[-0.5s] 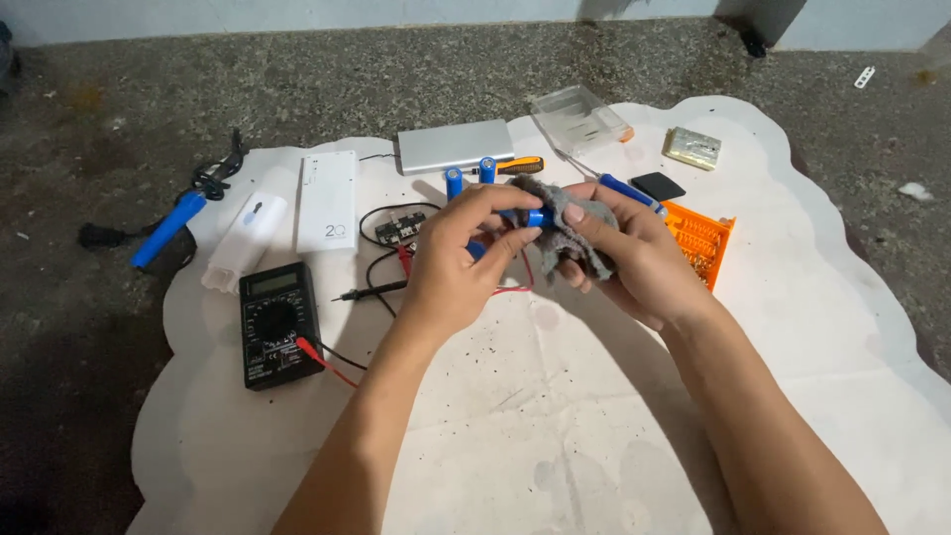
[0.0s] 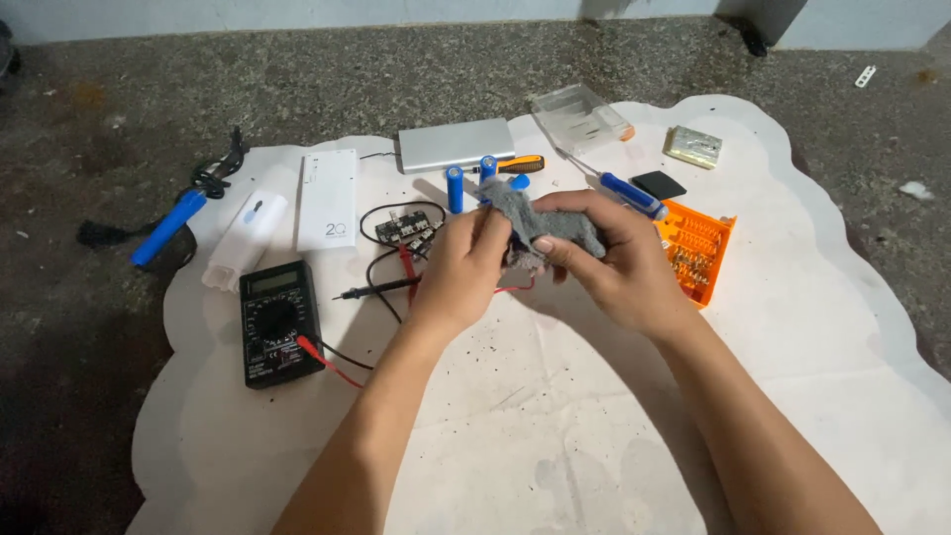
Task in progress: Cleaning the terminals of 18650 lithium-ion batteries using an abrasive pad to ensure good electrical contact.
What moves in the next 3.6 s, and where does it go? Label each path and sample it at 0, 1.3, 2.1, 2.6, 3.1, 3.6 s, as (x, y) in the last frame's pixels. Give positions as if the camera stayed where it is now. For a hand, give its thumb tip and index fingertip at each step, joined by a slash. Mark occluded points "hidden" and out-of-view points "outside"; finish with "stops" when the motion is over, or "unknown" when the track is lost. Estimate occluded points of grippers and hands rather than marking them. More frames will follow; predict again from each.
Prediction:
blue 18650 battery: hidden (512, 195) (540, 212) (532, 225) stops
gray abrasive cloth pad: (541, 229) (552, 217) (610, 173) (555, 219) stops
left hand: (508, 215)/(503, 252) (507, 193)/(503, 160) (535, 223)/(521, 180) (512, 198)/(513, 216) (531, 211)/(516, 198) (528, 222)/(528, 199)
right hand: (542, 241)/(536, 203) (559, 222)/(552, 200) (641, 171)/(622, 162) (568, 220)/(549, 199) (582, 209)/(556, 192) (582, 214)/(557, 200)

